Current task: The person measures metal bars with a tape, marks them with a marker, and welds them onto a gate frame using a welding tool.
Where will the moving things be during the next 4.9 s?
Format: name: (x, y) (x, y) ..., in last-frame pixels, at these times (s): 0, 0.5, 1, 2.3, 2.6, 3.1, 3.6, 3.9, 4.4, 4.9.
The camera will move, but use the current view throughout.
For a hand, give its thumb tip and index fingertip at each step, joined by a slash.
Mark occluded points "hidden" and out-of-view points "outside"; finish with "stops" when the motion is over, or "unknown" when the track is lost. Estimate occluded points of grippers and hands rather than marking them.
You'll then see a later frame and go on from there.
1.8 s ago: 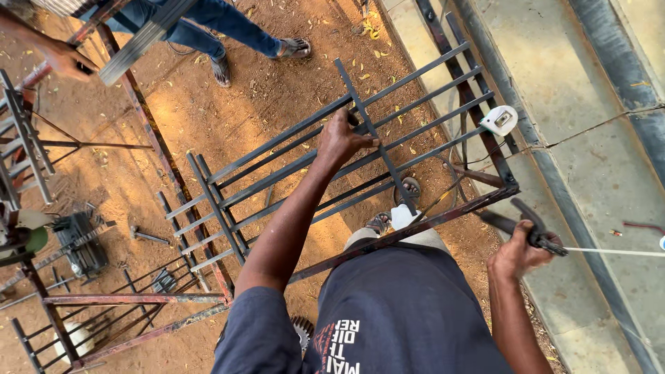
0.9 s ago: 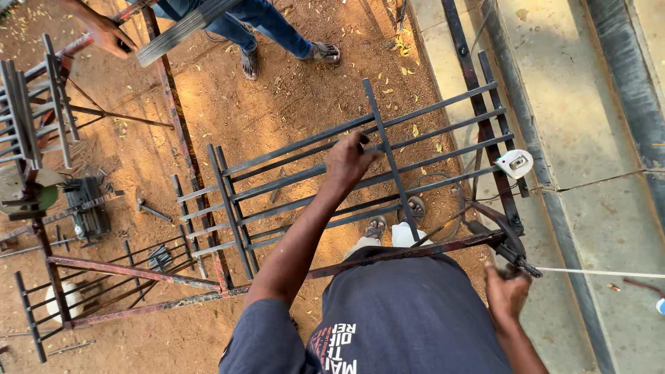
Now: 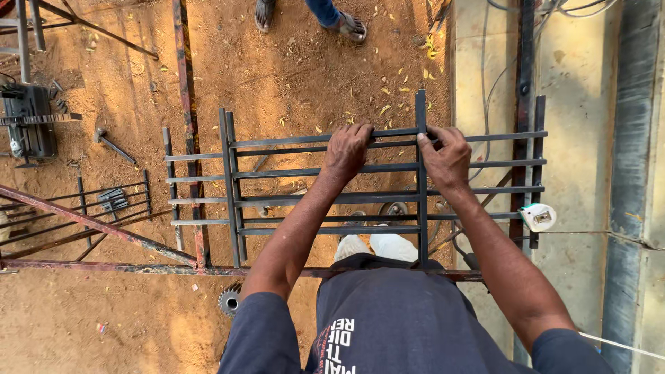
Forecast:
left hand: (365, 137)/(367, 129) (368, 137)/(370, 132) (369, 137)/(371, 134) (368, 133)/(372, 130) (369, 134)/(372, 130) (376, 136)/(371, 134) (362, 126)/(368, 126) (359, 129)/(367, 117) (279, 127)/(283, 131) (255, 136)/(257, 136)
right hand: (421, 138)/(428, 129) (420, 138)/(426, 132) (420, 139)/(426, 137) (395, 233)/(394, 230) (394, 230)/(394, 230) (395, 229)/(394, 228) (394, 223)/(390, 220) stops

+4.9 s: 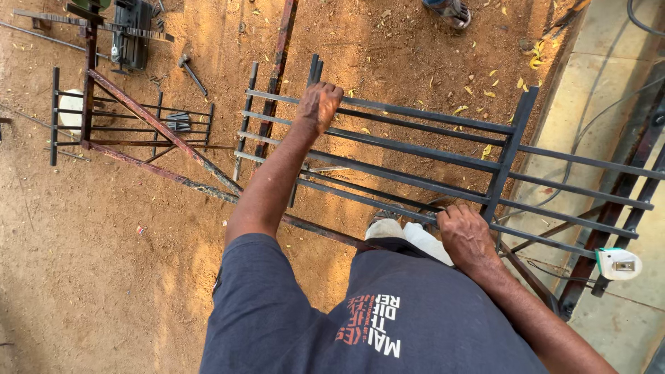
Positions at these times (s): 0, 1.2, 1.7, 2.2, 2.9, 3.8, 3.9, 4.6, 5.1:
short dark steel bar grille: (400, 164) (400, 160) (401, 155) (401, 153) (398, 157) (393, 152) (393, 153) (389, 159) (390, 161)
left hand: (336, 95)/(338, 96) (318, 185)/(316, 183) (312, 182)/(321, 175) (317, 182)/(321, 176) (400, 216)/(384, 204) (422, 220)/(403, 207) (429, 216)/(410, 206) (426, 224)/(408, 212) (428, 228)/(406, 216)
right hand: (446, 219)/(447, 221) (453, 219)/(452, 218) (455, 216)/(454, 220) (460, 215)/(458, 217) (454, 213)/(452, 217) (439, 214)/(439, 213) (440, 214)/(439, 213) (489, 133)/(486, 116) (493, 114)/(480, 106)

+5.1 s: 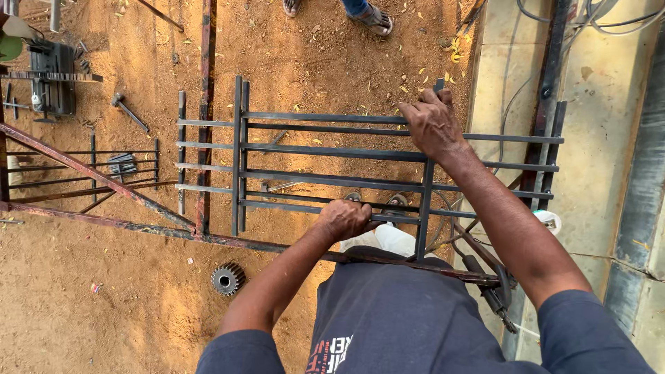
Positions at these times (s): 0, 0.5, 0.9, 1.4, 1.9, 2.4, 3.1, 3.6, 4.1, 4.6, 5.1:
white and green tape measure: (547, 222) (547, 222) (547, 222) (538, 220) (535, 242) hidden hidden (506, 219) (537, 179) (445, 153) (435, 149)
right hand: (414, 108)/(402, 102) (408, 108)/(400, 108) (435, 128)/(441, 105) (518, 212)/(562, 205) (560, 239)/(533, 202) outside outside (508, 240)/(488, 224) (523, 187)/(523, 175) (430, 162)/(437, 155) (425, 160)/(425, 150)

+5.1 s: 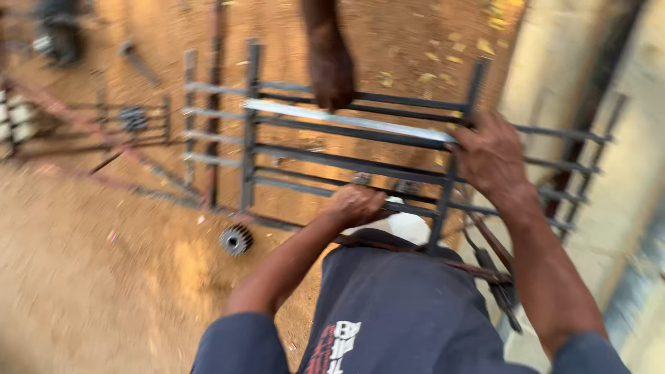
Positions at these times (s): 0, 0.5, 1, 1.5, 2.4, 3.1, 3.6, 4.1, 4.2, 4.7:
white and green tape measure: (468, 138) (504, 141) (511, 140) (483, 147) (516, 166) (501, 144) (489, 150) (464, 209) (466, 210) (475, 214)
left hand: (391, 212)/(372, 205) (388, 216)/(367, 207) (387, 216)/(366, 207) (383, 209)/(366, 206) (381, 200)/(370, 204) (386, 217)/(365, 207) (386, 216)/(365, 208) (396, 209)/(379, 197) (398, 207)/(381, 195) (392, 209)/(373, 203)
right hand: (452, 146)/(455, 136) (488, 144)/(488, 133) (493, 144)/(496, 134) (474, 153)/(477, 145) (496, 170)/(501, 162) (480, 151)/(482, 140) (473, 159)/(473, 150) (456, 217)/(457, 206) (457, 217)/(460, 207) (463, 217)/(465, 209)

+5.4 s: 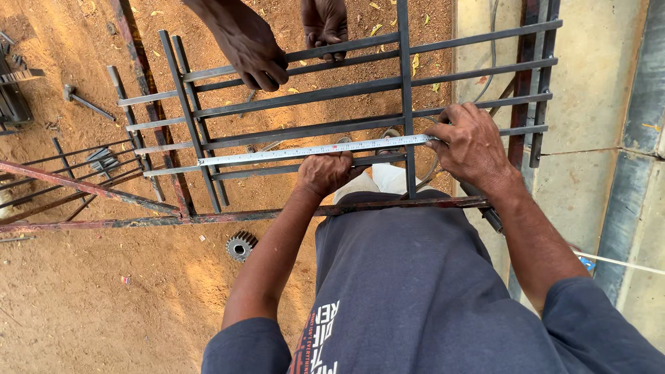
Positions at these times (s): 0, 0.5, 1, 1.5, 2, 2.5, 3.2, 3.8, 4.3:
white and green tape measure: (445, 135) (442, 131) (495, 125) (466, 160) (442, 189) (450, 190) (446, 186) stops
left hand: (359, 166)/(343, 159) (364, 167)/(342, 161) (361, 160)/(347, 157) (371, 162)/(348, 157) (369, 153)/(350, 144) (374, 159)/(348, 154) (368, 161)/(344, 158) stops
right hand: (429, 144)/(428, 134) (432, 140)/(428, 130) (468, 149)/(469, 135) (535, 178)/(537, 164) (436, 200)/(433, 186) (438, 199)/(438, 187) (436, 196)/(432, 185) stops

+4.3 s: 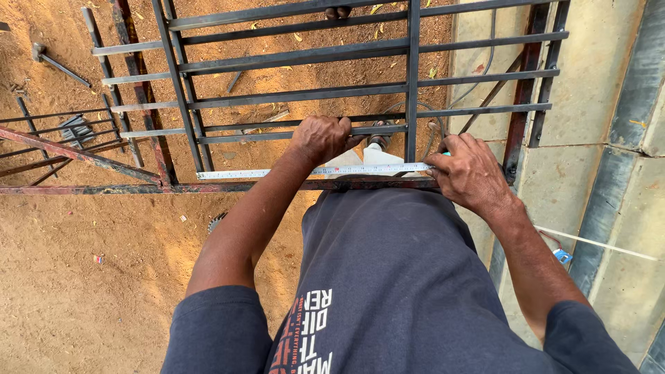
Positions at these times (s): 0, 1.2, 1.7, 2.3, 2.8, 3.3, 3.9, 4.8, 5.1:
white and green tape measure: (445, 162) outside outside (461, 27) (456, 18) (456, 13) (453, 21) (455, 14) (453, 9)
short dark steel bar grille: (297, 76) (297, 83) (294, 86) (311, 87) (301, 88) stops
left hand: (362, 139)/(339, 133) (364, 143)/(340, 138) (361, 146)/(337, 141) (365, 145)/(340, 140) (360, 146)/(342, 143) (361, 152)/(336, 147) stops
right hand: (434, 172)/(426, 160) outside outside (446, 42)/(449, 35) (442, 27)/(447, 20) (436, 25)/(437, 13) (439, 32)/(438, 24) (440, 24)/(438, 15) (438, 20)/(438, 9)

